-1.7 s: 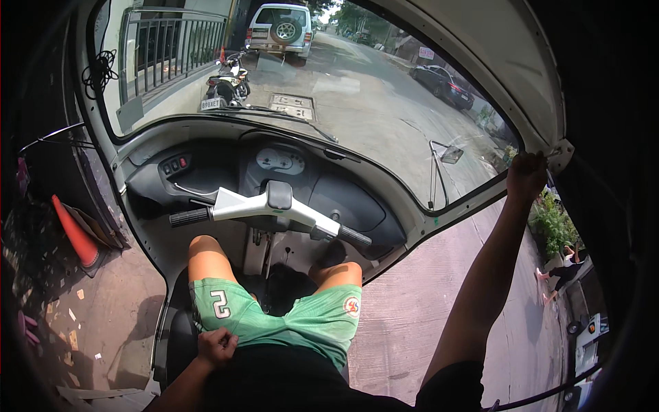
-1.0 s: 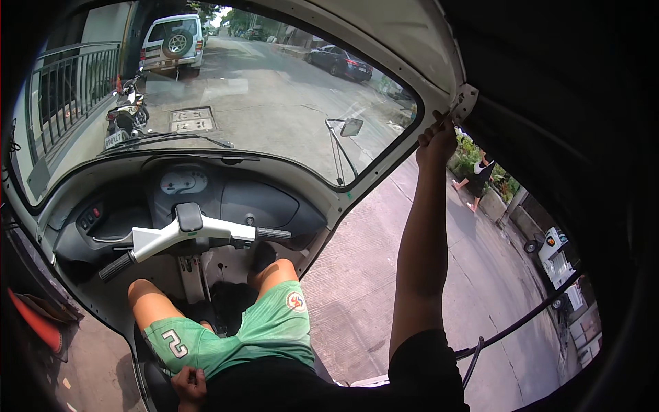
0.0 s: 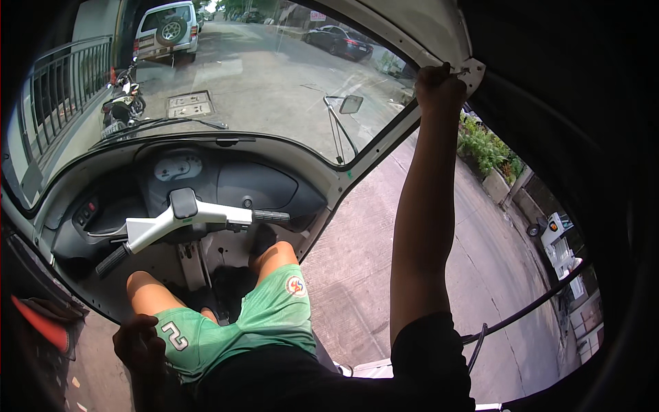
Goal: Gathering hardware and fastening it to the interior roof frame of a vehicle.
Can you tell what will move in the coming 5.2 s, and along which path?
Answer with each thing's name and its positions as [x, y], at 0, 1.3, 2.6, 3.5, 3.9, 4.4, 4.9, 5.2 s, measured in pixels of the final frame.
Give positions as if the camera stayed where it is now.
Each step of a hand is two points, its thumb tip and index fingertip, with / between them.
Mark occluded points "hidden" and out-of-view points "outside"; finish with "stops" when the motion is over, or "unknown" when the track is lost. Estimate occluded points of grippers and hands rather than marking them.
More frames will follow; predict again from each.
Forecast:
small silver wrench: [456, 71] hidden [377, 157] [438, 61] stops
left hand: [153, 330]/[153, 331] [215, 357]/[209, 346] [374, 163]/[369, 169] [431, 71]/[425, 76] [432, 71]/[422, 76] [424, 72]/[428, 71] [432, 66]/[420, 67] [436, 65]/[426, 69]
right hand: [450, 66]/[443, 59] [448, 85]/[446, 75] [302, 325]/[307, 321] unknown

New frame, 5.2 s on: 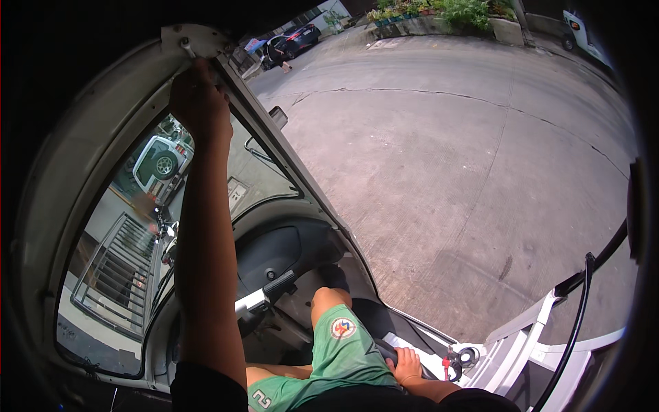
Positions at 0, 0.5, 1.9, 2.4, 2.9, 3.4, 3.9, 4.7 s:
small silver wrench: [192, 54] [181, 56] [197, 54] [195, 55] [200, 51] [199, 49] [197, 52] [179, 66]
left hand: [198, 61]/[208, 70] [181, 71]/[190, 80] [209, 63]/[213, 69] [211, 59]/[215, 67] [213, 58]/[221, 66] [209, 51]/[215, 58] [207, 56]/[215, 65] [180, 77]/[197, 84]
right hand: [387, 360]/[397, 349] [389, 359]/[398, 348] [393, 361]/[401, 344] [392, 358]/[400, 342] [400, 353]/[407, 338] [399, 347]/[405, 333] [398, 340]/[405, 327] [388, 359]/[398, 348]

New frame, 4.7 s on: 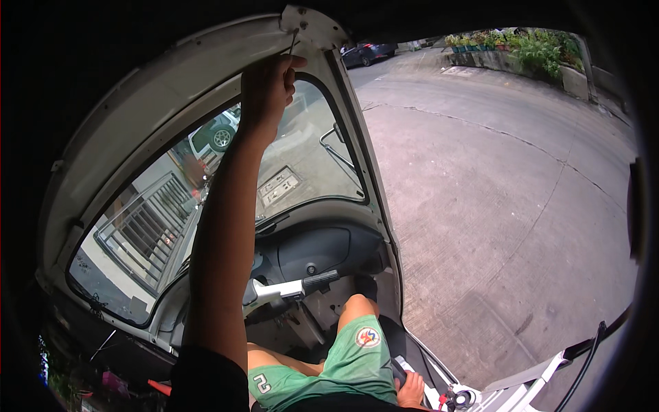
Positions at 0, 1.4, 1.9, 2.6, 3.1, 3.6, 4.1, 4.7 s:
small silver wrench: [291, 47] [304, 40] [286, 33] [304, 49] [300, 46] [284, 42] [289, 41] [304, 49]
left hand: [291, 58]/[305, 70] [308, 51]/[316, 85] [271, 43]/[252, 61] [305, 65]/[303, 70] [298, 67]/[299, 70] [275, 51]/[265, 64] [278, 55]/[272, 66] [309, 66]/[312, 72]

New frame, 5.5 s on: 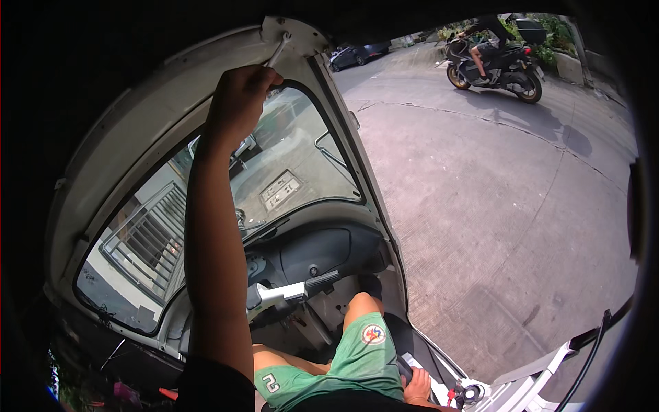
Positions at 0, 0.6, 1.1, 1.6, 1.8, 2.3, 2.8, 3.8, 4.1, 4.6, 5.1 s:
small silver wrench: [277, 54] [291, 52] [272, 43] [278, 51] [281, 51] [296, 49] [293, 50] [277, 49] stops
left hand: [272, 72]/[278, 84] [307, 66]/[305, 71] [256, 60]/[255, 71] [270, 67]/[272, 73] [285, 68]/[287, 74] [311, 64]/[312, 70] [306, 66]/[305, 70] [269, 65]/[267, 71] [265, 62]/[262, 67] [267, 65]/[265, 70] [271, 66]/[268, 72]

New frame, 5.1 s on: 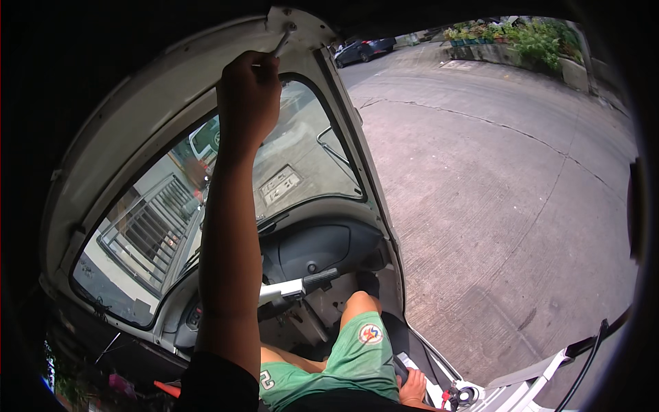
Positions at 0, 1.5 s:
left hand: [276, 59]/[273, 64] [263, 46]/[257, 50]

